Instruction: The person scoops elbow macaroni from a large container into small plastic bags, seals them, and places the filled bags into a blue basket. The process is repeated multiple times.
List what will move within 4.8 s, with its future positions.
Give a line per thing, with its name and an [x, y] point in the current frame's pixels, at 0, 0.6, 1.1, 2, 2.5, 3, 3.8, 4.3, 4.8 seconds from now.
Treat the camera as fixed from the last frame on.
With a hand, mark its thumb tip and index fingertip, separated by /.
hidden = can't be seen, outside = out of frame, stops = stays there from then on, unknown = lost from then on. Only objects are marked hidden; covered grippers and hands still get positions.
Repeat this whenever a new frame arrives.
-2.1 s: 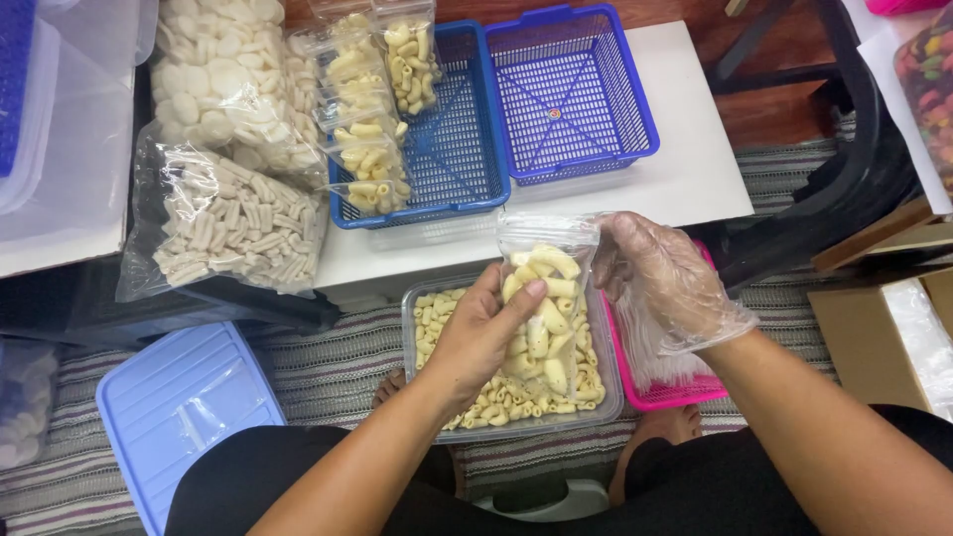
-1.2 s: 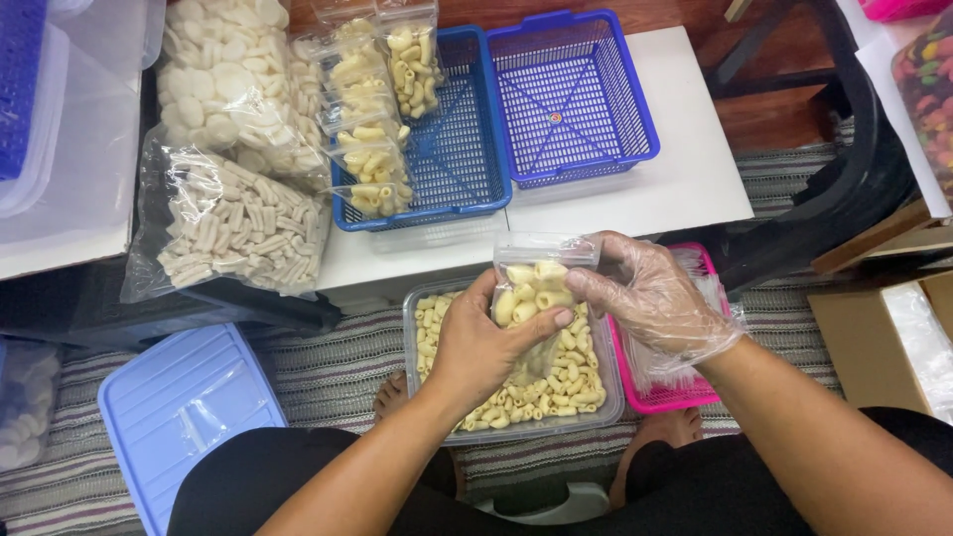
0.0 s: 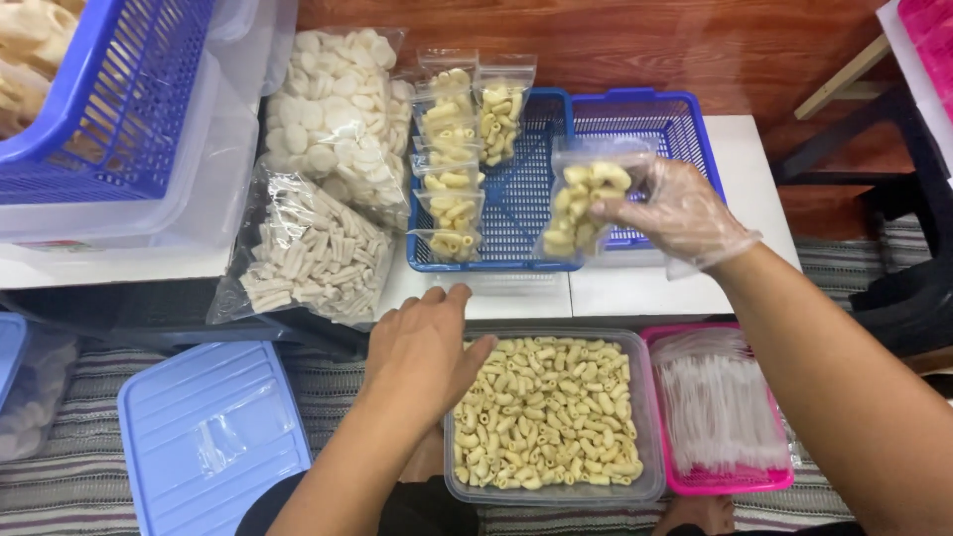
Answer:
small clear zip bag of macaroni: [588, 199] [498, 126] [496, 132] [476, 110] [476, 110] [476, 110] [500, 119] [522, 160] [522, 160]
left hand: [485, 349]/[461, 301] [487, 348]/[462, 308] [490, 354]/[469, 309] [461, 319]/[438, 294] [439, 296]/[416, 254] [501, 331]/[482, 288] [525, 380]/[505, 333] [533, 372]/[518, 347] [570, 395]/[559, 367]
right hand: [591, 215]/[590, 184] [510, 137]/[507, 107] [504, 146]/[511, 115] [528, 135]/[543, 107] [595, 259]/[604, 250] [490, 175]/[507, 128] [503, 148]/[521, 136] [519, 197]/[549, 167] [698, 421]/[703, 408]

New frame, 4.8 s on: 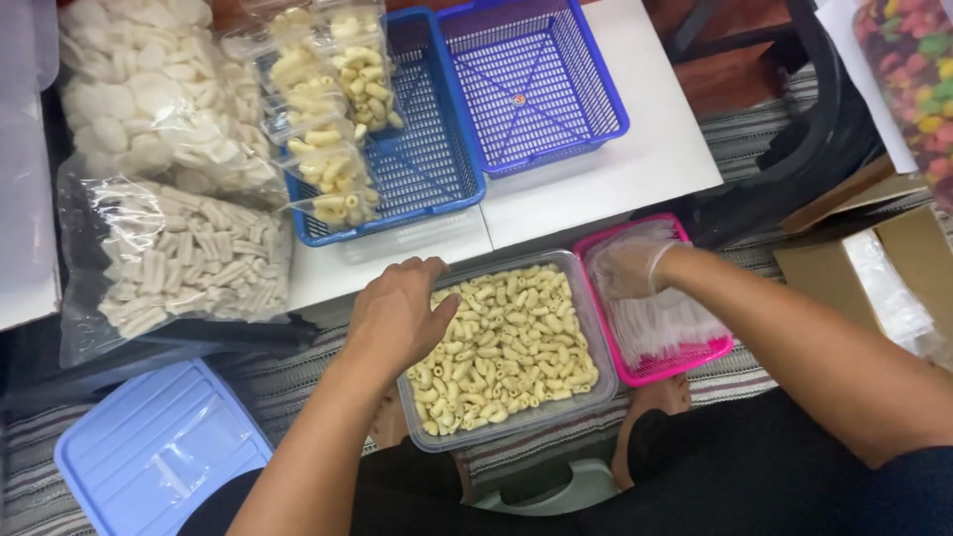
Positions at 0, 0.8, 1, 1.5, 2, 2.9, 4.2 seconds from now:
small clear zip bag: hidden hidden hidden hidden [649, 291] [551, 307] [540, 337]
left hand: [451, 302]/[441, 279] [449, 293]/[436, 268] [445, 291]/[432, 265] [448, 290]/[433, 266] [473, 306]/[458, 264] [558, 372]/[551, 245] [582, 378]/[554, 280]
right hand: [597, 299]/[605, 287] [605, 294]/[614, 291] [611, 288]/[622, 287] [613, 287]/[622, 289] [633, 269]/[651, 283] [555, 295]/[557, 291] [575, 325]/[539, 332]

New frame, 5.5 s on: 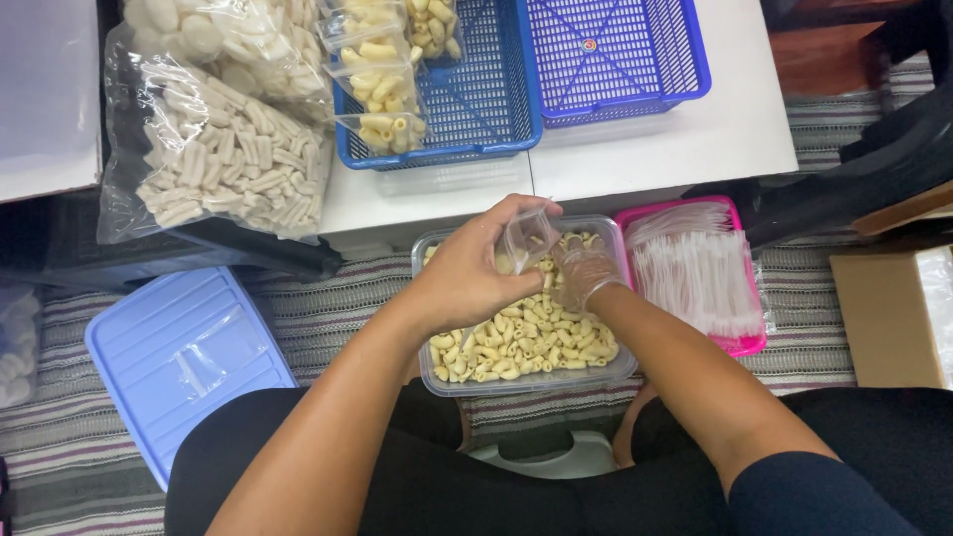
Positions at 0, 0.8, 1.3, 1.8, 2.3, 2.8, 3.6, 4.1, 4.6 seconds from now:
small clear zip bag: [527, 246] [534, 255] [557, 292] [564, 304] [564, 309] [570, 309] [573, 309] [560, 285] [549, 289]
handful of elbow macaroni: hidden [569, 307] [638, 297] [618, 300] [609, 296] [632, 283] [573, 307] hidden hidden
left hand: [525, 293]/[550, 220] [531, 316]/[555, 236] [556, 341]/[588, 269] [562, 350]/[596, 272] [566, 347]/[601, 262] [576, 351]/[610, 248] [585, 357]/[612, 246] [599, 346]/[607, 247] [597, 320]/[601, 231]
right hand: [550, 284]/[555, 248] [571, 339]/[560, 309] [613, 328]/[594, 305] [605, 315]/[581, 266] [599, 310]/[580, 268] [584, 309]/[573, 278] [608, 292]/[585, 261] [575, 285]/[608, 299] [570, 347]/[576, 335]

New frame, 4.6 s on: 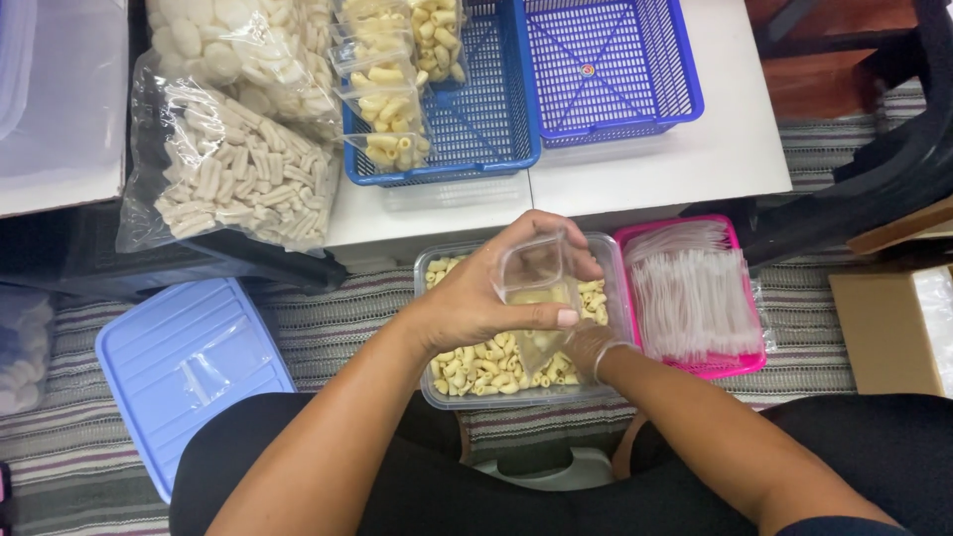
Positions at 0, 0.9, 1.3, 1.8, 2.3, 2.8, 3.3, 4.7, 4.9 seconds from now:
small clear zip bag: [538, 298] [548, 279] [565, 311] [566, 313] [567, 311] [570, 312] [568, 304] [588, 267] [598, 272]
handful of elbow macaroni: hidden [647, 295] [613, 316] [599, 306] [597, 298] [591, 306] [571, 303] hidden hidden
left hand: [583, 327]/[588, 243] [568, 319]/[583, 248] [581, 342]/[603, 277] [580, 352]/[603, 263] [580, 355]/[604, 265] [583, 355]/[610, 264] [582, 351]/[609, 279] [589, 338]/[597, 290] [591, 343]/[608, 303]
right hand: [567, 361]/[573, 349] [636, 323]/[613, 312] [602, 343]/[565, 312] [593, 334]/[568, 283] [600, 309]/[564, 277] [596, 318]/[572, 280] [615, 304]/[605, 281] [615, 257]/[609, 238] [612, 268]/[604, 236]

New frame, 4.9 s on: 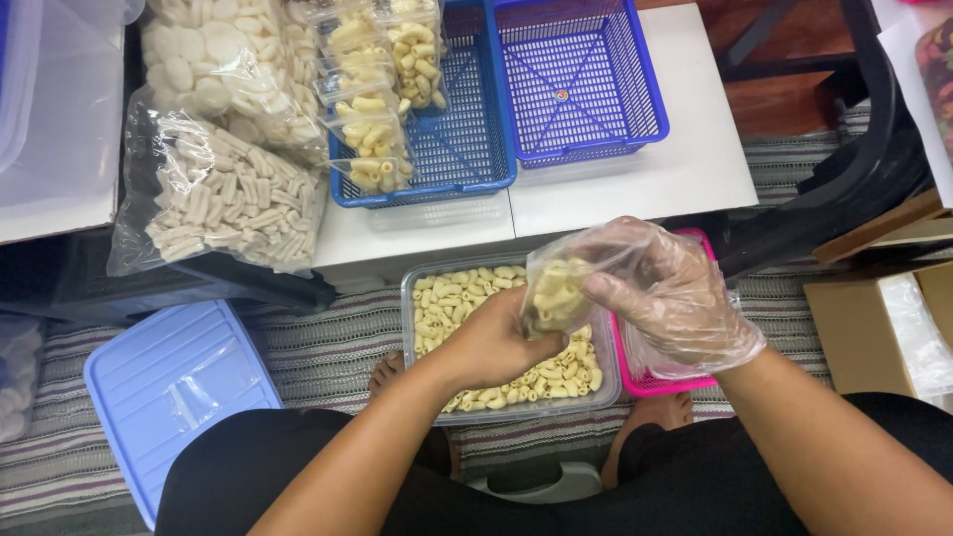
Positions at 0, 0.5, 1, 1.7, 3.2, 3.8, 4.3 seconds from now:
small clear zip bag: [566, 283] [560, 285] [576, 300] [565, 322] [561, 338] [582, 318] [580, 318]
left hand: [564, 351]/[580, 313] [575, 338]/[585, 312] [574, 359]/[598, 309] [573, 333]/[604, 285] [584, 346]/[600, 334] [583, 370]/[585, 351] [587, 366]/[594, 334]
right hand: [575, 278]/[568, 248] [592, 283]/[600, 228] [607, 277]/[614, 261] [609, 297]/[601, 288] [595, 335]/[575, 325] [620, 292]/[593, 289] [618, 330]/[591, 296]

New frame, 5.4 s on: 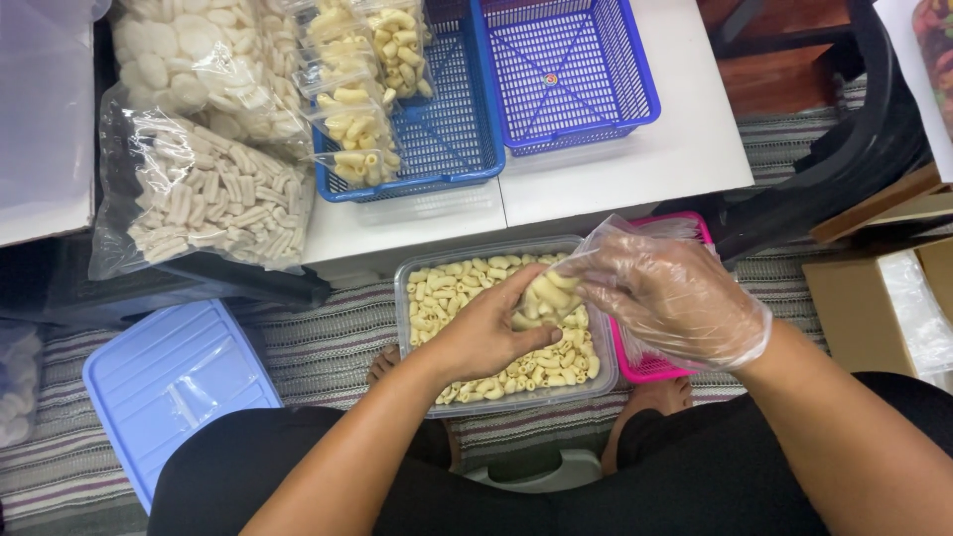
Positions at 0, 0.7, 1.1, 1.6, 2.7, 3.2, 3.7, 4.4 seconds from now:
small clear zip bag: [555, 290] [551, 295] [555, 301] [546, 303] [548, 303] [548, 312] [550, 314] [533, 359]
left hand: [560, 339]/[570, 283] [565, 333]/[572, 284] [565, 349]/[567, 296] [552, 355]/[558, 309] [553, 355]/[555, 319] [554, 367]/[557, 318] [561, 353]/[566, 318] [578, 314]/[587, 310]
right hand: [575, 297]/[556, 267] [580, 289]/[554, 270] [590, 287]/[580, 285] [568, 296]/[557, 294] [567, 294]/[570, 284] [575, 306]/[559, 302] [581, 312]/[565, 309] [568, 339]/[533, 354]

